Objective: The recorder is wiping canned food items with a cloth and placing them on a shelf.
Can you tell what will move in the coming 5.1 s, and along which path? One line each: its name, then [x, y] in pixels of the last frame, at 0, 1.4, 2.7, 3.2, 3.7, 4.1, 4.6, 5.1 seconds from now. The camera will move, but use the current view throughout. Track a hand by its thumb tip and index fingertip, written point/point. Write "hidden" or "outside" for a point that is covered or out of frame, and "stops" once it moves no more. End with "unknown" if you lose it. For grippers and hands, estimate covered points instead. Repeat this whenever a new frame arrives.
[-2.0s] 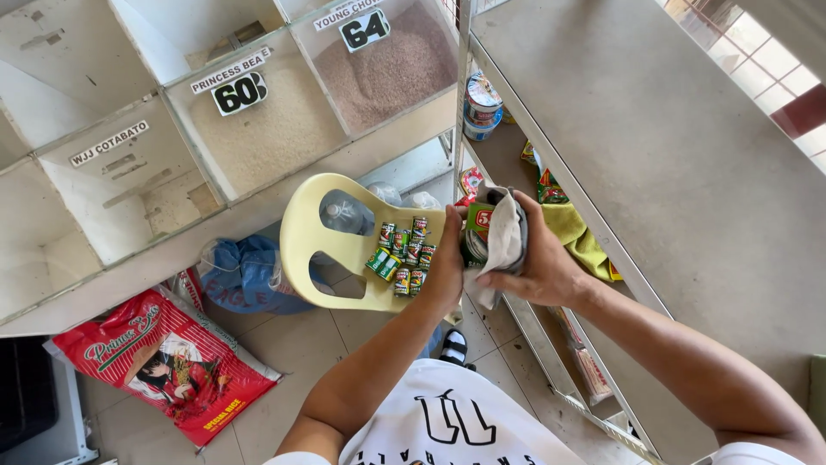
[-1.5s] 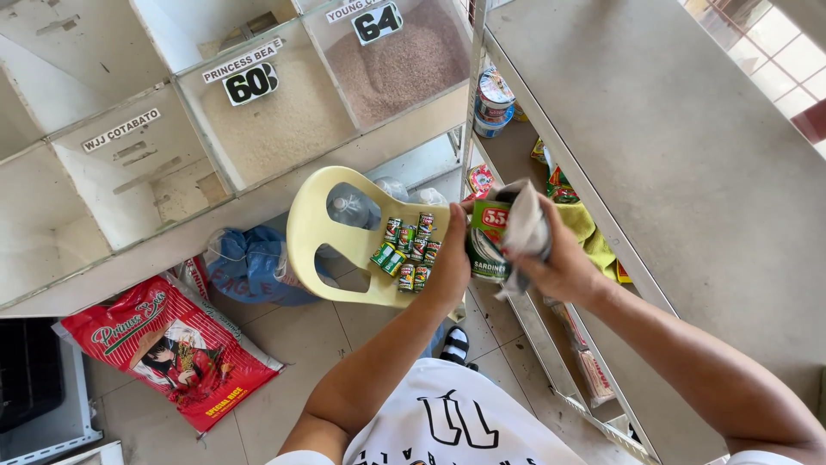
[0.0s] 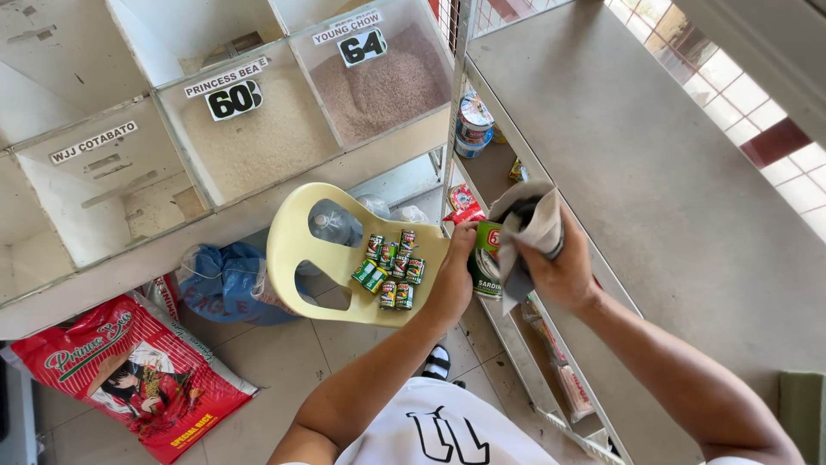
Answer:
green 555 sardine can: [489, 260] [478, 258] [482, 249] [482, 258] [479, 250] [480, 254] [486, 242] [487, 245]
white and grey wiping cloth: [529, 238] [512, 243] [502, 262] [508, 253] [523, 220] [520, 231] [513, 245] [507, 254]
left hand: [463, 232]/[483, 227] [462, 229]/[486, 232] [455, 224]/[486, 237] [474, 230]/[490, 232] [451, 215]/[478, 222] [464, 227]/[476, 220] [463, 217]/[484, 228] [481, 224]/[482, 212]
right hand: [501, 234]/[517, 208] [497, 247]/[512, 211] [484, 291]/[507, 206] [498, 269]/[508, 207] [501, 221]/[520, 197] [499, 236]/[509, 211] [480, 262]/[516, 197] [472, 292]/[502, 202]

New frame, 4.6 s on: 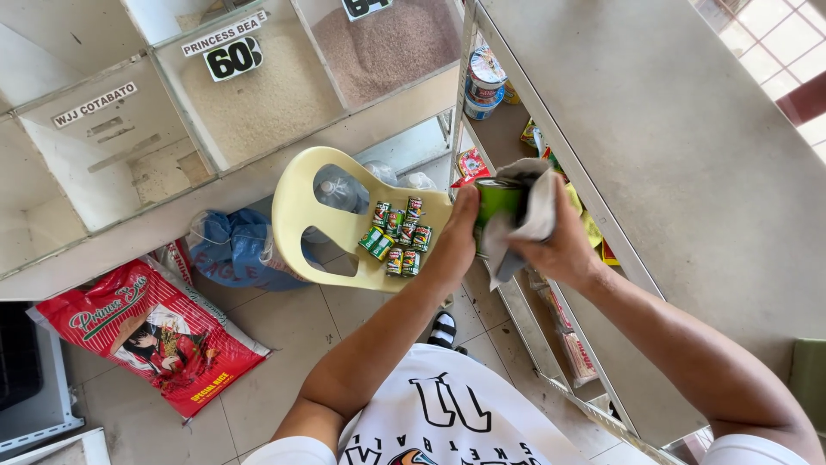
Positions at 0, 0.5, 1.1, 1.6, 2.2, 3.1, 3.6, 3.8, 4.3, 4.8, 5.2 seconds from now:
green 555 sardine can: [497, 213] [498, 216] [497, 213] [500, 212] [520, 203] [508, 197] [501, 202] [499, 202] [512, 197] [498, 205] [491, 203]
white and grey wiping cloth: [527, 216] [520, 225] [518, 227] [523, 226] [576, 189] [544, 207] [537, 214] [532, 215] [538, 215] [517, 217] [518, 221]
left hand: [473, 187]/[495, 198] [492, 194]/[493, 181] [479, 196]/[486, 187] [478, 195]/[489, 184] [525, 247]/[511, 170] [516, 251]/[486, 154] [487, 194]/[488, 171] [481, 188]/[485, 168] [504, 208]/[498, 176] [481, 194]/[485, 181] [475, 188]/[471, 175]
right hand: [491, 234]/[531, 165] [482, 265]/[515, 170] [494, 237]/[510, 202] [479, 260]/[504, 189] [558, 166]/[552, 168] [503, 251]/[512, 217] [495, 247]/[508, 204] [481, 261]/[513, 182] [497, 241]/[511, 194] [485, 255]/[516, 163] [482, 249]/[504, 182]

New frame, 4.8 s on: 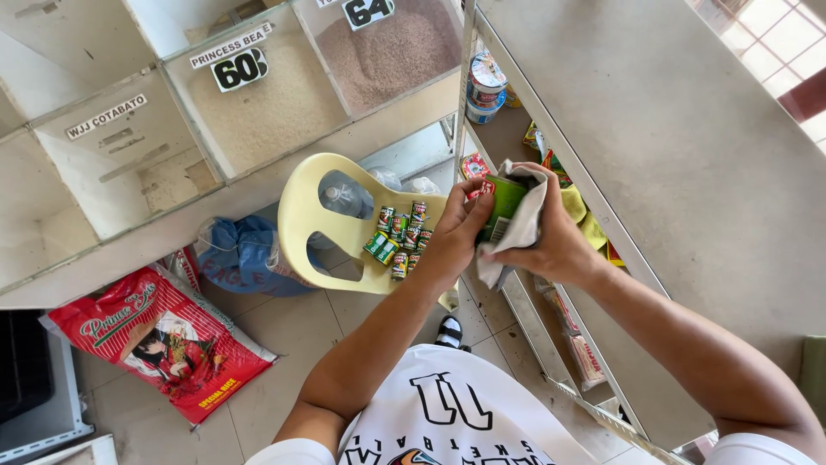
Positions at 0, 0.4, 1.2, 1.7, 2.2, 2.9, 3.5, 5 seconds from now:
green 555 sardine can: [501, 208] [494, 206] [503, 221] [492, 211] [498, 233] [492, 223] [508, 238] [494, 227]
white and grey wiping cloth: [520, 220] [521, 224] [536, 219] [506, 227] [531, 218] [508, 234] [543, 204] [525, 222]
left hand: [484, 197]/[487, 183] [478, 190]/[473, 178] [505, 198]/[505, 191] [455, 175]/[494, 185] [463, 187]/[501, 194] [455, 181]/[503, 187] [472, 192]/[516, 204] [455, 187]/[493, 186]
right hand: [488, 258]/[518, 166] [485, 251]/[506, 185] [513, 226]/[537, 169] [479, 257]/[511, 177] [511, 229]/[521, 176] [486, 260]/[507, 192] [521, 210]/[541, 168] [501, 231]/[522, 173]

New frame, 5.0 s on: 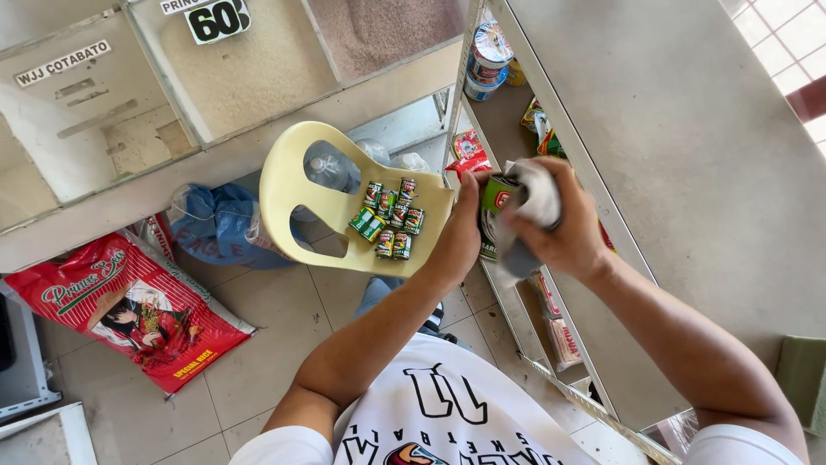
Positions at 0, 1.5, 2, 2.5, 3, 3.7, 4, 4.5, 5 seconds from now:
green 555 sardine can: [497, 216] [526, 193] [509, 211] [502, 228] [500, 227] [507, 217] [506, 209] [501, 230] [492, 220]
white and grey wiping cloth: [529, 212] [547, 210] [535, 225] [542, 214] [537, 216] [550, 211] [536, 225] [537, 222] [530, 221]
left hand: [459, 172]/[498, 173] [515, 174]/[521, 162] [488, 177]/[507, 177] [485, 191]/[503, 184] [486, 188]/[502, 187] [499, 187]/[501, 178] [511, 198]/[503, 173] [514, 205]/[507, 187] [503, 239]/[514, 172]
right hand: [504, 221]/[529, 161] [502, 244]/[555, 161] [496, 244]/[533, 168] [519, 204]/[547, 158] [510, 222]/[547, 158] [529, 198]/[557, 156] [502, 236]/[539, 164] [519, 218]/[535, 160] [525, 228]/[524, 160]

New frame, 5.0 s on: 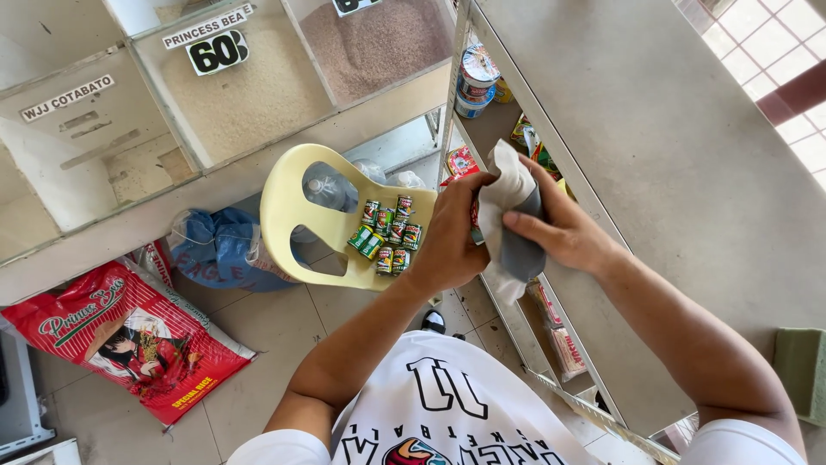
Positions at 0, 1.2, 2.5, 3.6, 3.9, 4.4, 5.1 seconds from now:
green 555 sardine can: [478, 220] [481, 223] [493, 229] stops
white and grey wiping cloth: [514, 220] [523, 239] [543, 227] [532, 236] stops
left hand: [490, 238]/[495, 173] [494, 243]/[497, 190] [503, 257]/[511, 194] stops
right hand: [509, 226]/[505, 162] [499, 241]/[491, 183] [519, 226]/[508, 174] [515, 232]/[501, 184] [517, 234]/[501, 190] [503, 245]/[492, 190] [504, 252]/[498, 177]

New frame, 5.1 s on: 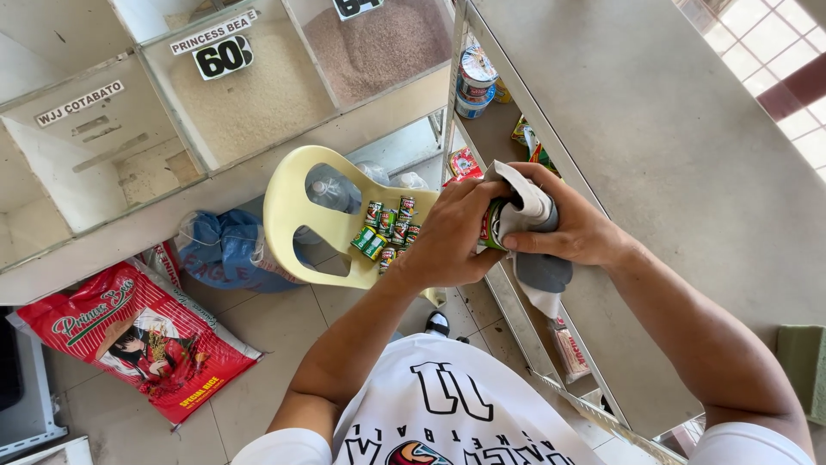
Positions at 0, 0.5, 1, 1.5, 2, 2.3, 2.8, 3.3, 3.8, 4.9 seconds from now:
green 555 sardine can: [493, 225] [506, 235] [492, 215] [499, 215] [503, 239] [475, 210] [474, 193] [464, 193] [469, 196] outside
white and grey wiping cloth: [532, 232] [537, 224] [528, 234] [528, 236] [548, 217] [533, 207] [522, 214] [522, 220] [532, 238] [681, 312]
left hand: [503, 252]/[510, 191] [511, 256]/[526, 200] [504, 231]/[510, 176] [503, 224]/[518, 183] [515, 267]/[525, 207] [501, 226]/[484, 167] [449, 164]/[479, 176] [443, 167]/[467, 178] [450, 160]/[482, 165] outside
right hand: [503, 249]/[496, 175] [519, 221]/[516, 177] [512, 248]/[508, 173] [514, 241]/[502, 220] [520, 225]/[530, 158] [531, 173]/[526, 177] [484, 222]/[508, 160] [486, 219]/[505, 165] [497, 238]/[504, 192] [696, 302]/[720, 305]

